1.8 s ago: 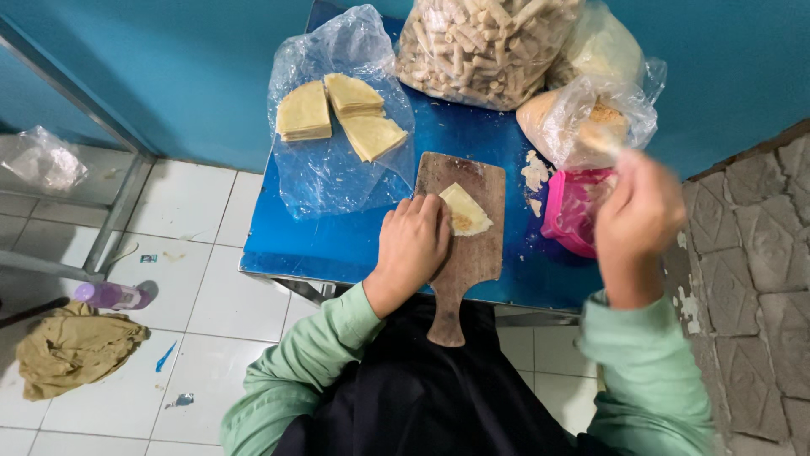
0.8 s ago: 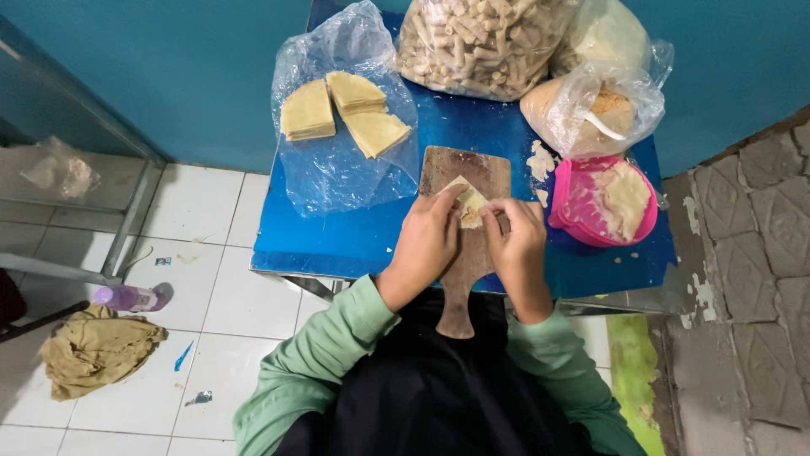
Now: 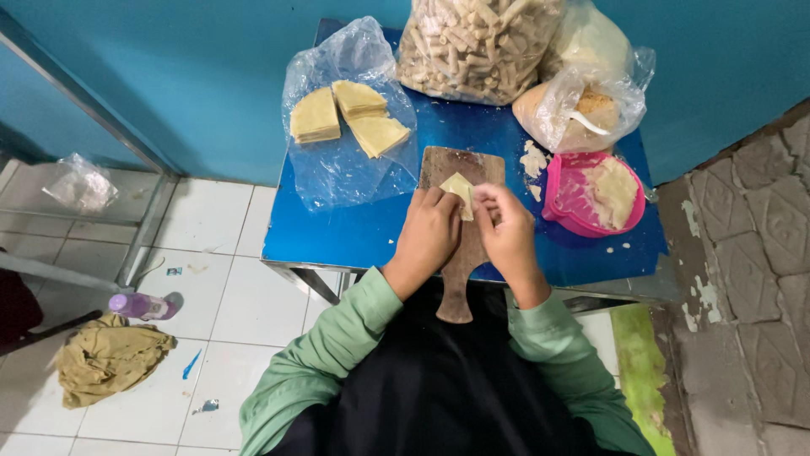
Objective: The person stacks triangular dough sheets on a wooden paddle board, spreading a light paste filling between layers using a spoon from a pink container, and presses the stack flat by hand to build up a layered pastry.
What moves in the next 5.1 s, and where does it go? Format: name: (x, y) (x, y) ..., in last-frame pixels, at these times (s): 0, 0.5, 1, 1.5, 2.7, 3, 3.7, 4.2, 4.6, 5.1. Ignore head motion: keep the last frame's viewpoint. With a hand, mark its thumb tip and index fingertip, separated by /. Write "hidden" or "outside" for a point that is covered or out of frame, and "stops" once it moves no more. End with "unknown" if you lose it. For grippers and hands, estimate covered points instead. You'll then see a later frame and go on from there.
triangular dough sheet: (458, 195) (459, 192) (461, 187) (461, 184) (460, 182) (460, 182) (459, 179) (486, 105) hidden hidden
left hand: (457, 210)/(459, 206) (462, 217)/(456, 212) (457, 196)/(447, 193) (455, 202)/(448, 194) (454, 188)/(452, 181) (452, 187)/(451, 180) (453, 193)/(445, 171) (454, 192)/(446, 171) (453, 191)/(446, 177) (501, 80)/(500, 67)
right hand: (478, 203)/(477, 190) (475, 203)/(470, 198) (469, 199)/(473, 196) (470, 207)/(468, 194) (464, 192)/(466, 187) (466, 189)/(469, 185) (465, 179)/(462, 176) (493, 115)/(494, 101) unknown

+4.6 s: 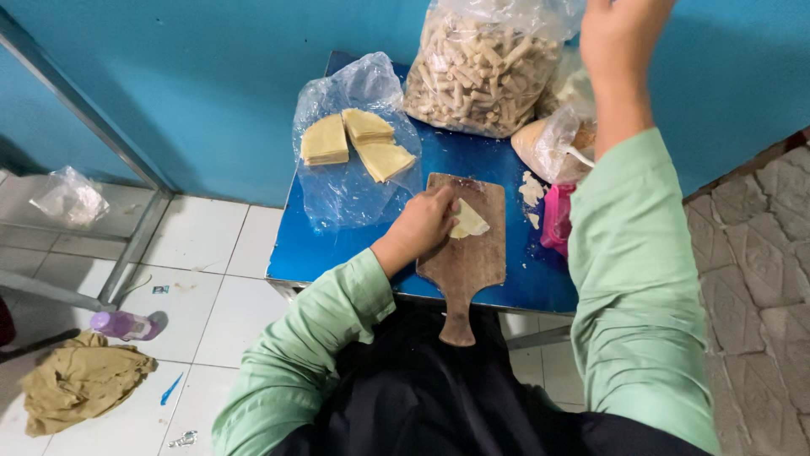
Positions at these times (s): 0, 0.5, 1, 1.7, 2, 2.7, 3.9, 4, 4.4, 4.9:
white plastic spoon: (578, 156) (583, 159) (585, 156) (588, 140) (590, 143) (552, 183) (575, 158) stops
pink container of paste: (558, 218) (558, 218) (558, 218) (558, 218) (558, 218) (558, 218) (558, 218) (558, 218) (581, 223) (584, 231)
left hand: (456, 220)/(449, 207) (506, 119)/(506, 107) unknown

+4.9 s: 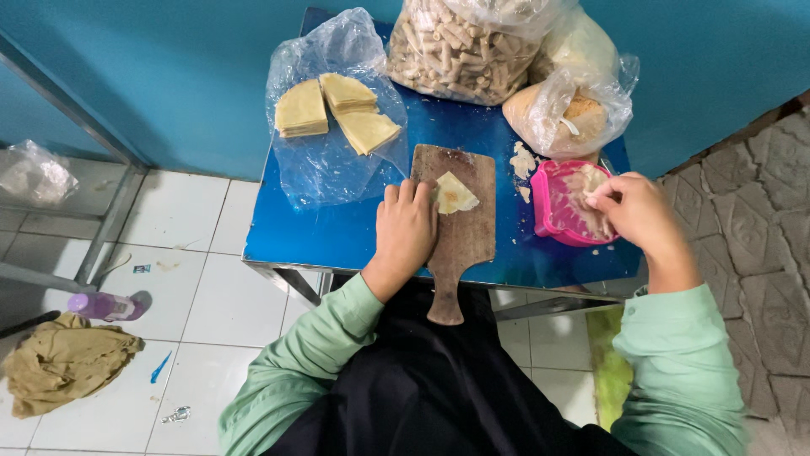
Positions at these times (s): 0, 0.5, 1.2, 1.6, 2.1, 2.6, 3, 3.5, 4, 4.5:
triangular dough sheet: (453, 194) (453, 194) (450, 192) (455, 196) (451, 195) (461, 204) (462, 203) (457, 203) (457, 205) (463, 210)
left hand: (435, 206)/(432, 185) (435, 205)/(430, 186) (432, 195)/(434, 172) (432, 197)/(437, 172) (429, 192)/(424, 163) (442, 197)/(441, 165) (453, 200)/(462, 173) (449, 205)/(454, 177) (449, 205)/(466, 182) (456, 218)/(462, 198)
right hand: (590, 200)/(599, 199) (499, 195)/(497, 187) (465, 225)/(436, 202) (475, 222)/(445, 213) (497, 215)/(476, 204) (479, 213)/(486, 208) (473, 205)/(476, 200) (467, 207)/(468, 199) (470, 221)/(467, 215) (464, 232)/(469, 215)

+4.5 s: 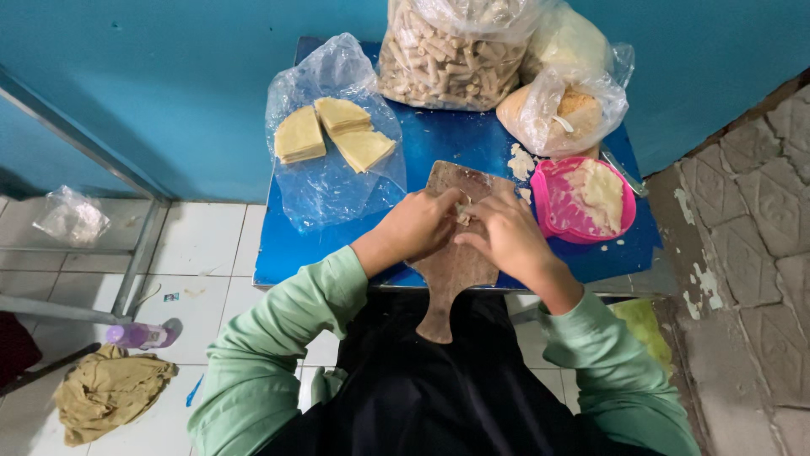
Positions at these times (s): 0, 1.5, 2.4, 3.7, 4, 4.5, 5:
triangular dough sheet: (462, 213) (457, 203) (456, 191) hidden hidden hidden hidden
left hand: (455, 222)/(459, 202) (449, 206)/(453, 191) (446, 192)/(451, 186) unknown
right hand: (464, 234)/(468, 217) (459, 207)/(463, 203) (467, 194)/(461, 184) (478, 182)/(484, 158) (470, 187)/(474, 163) (464, 190)/(464, 167) (462, 192)/(463, 170)

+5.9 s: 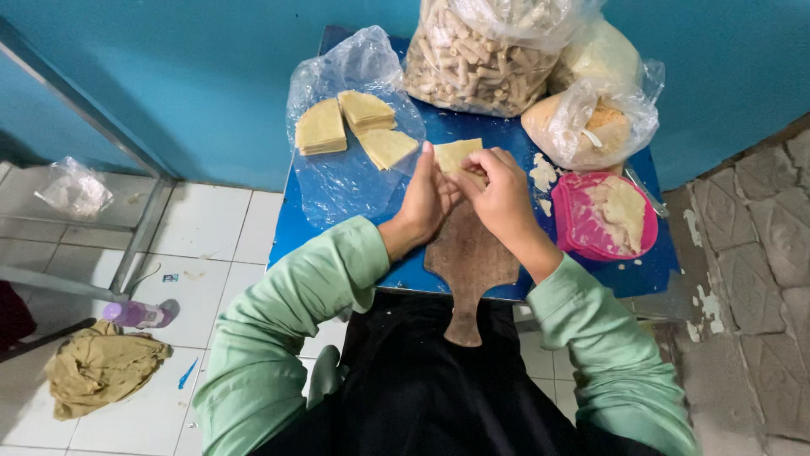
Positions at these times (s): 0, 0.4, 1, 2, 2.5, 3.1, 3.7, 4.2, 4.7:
small stack of dough sheets: (457, 157) (457, 162) (450, 164) (429, 151) (427, 155) (440, 159) (464, 171) (439, 157) (456, 164)
triangular dough sheet: hidden hidden (465, 153) (474, 188) (468, 187) stops
triangular dough sheet: hidden hidden hidden hidden hidden hidden hidden (498, 170) (475, 199)
left hand: (425, 146)/(464, 146) (452, 166)/(465, 157) (451, 166)/(462, 155) (428, 160)/(423, 133) (427, 165)/(418, 137) (439, 167)/(432, 138) (453, 182)/(464, 152) (424, 170)/(423, 137) (441, 172)/(447, 138)
right hand: (459, 174)/(467, 163) (470, 165)/(470, 166) (476, 164)/(472, 165) (474, 209)/(491, 184) (499, 200)/(489, 189) (505, 201)/(493, 198) (478, 176)/(480, 173) (508, 182)/(511, 180) (470, 212)/(480, 195)

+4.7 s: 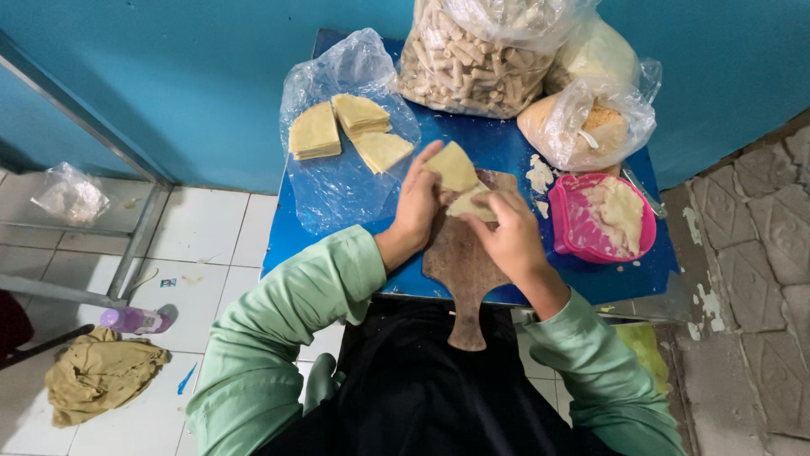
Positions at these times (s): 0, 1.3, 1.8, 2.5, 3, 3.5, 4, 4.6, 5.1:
small stack of dough sheets: (452, 167) (439, 164) (450, 167) (480, 187) (463, 197) (434, 180) (445, 188) (480, 235) (480, 234)
triangular dough sheet: hidden hidden (477, 203) (478, 219) stops
triangular dough sheet: hidden hidden hidden hidden (519, 185) (476, 207) stops
left hand: (437, 176)/(442, 142) (426, 174)/(421, 139) (437, 178)/(432, 137) (472, 198)/(462, 144) (444, 188)/(451, 162) (429, 170)/(434, 165) (440, 176)/(442, 172) (471, 230)/(471, 219) (417, 159)/(416, 155)
right hand: (466, 217)/(476, 200) (500, 204)/(501, 200) (474, 229)/(474, 220) (490, 200)/(493, 194) (545, 186)/(537, 183) (473, 238)/(473, 232) (469, 241)/(474, 223) (492, 230)/(506, 200) (488, 227)/(503, 200)

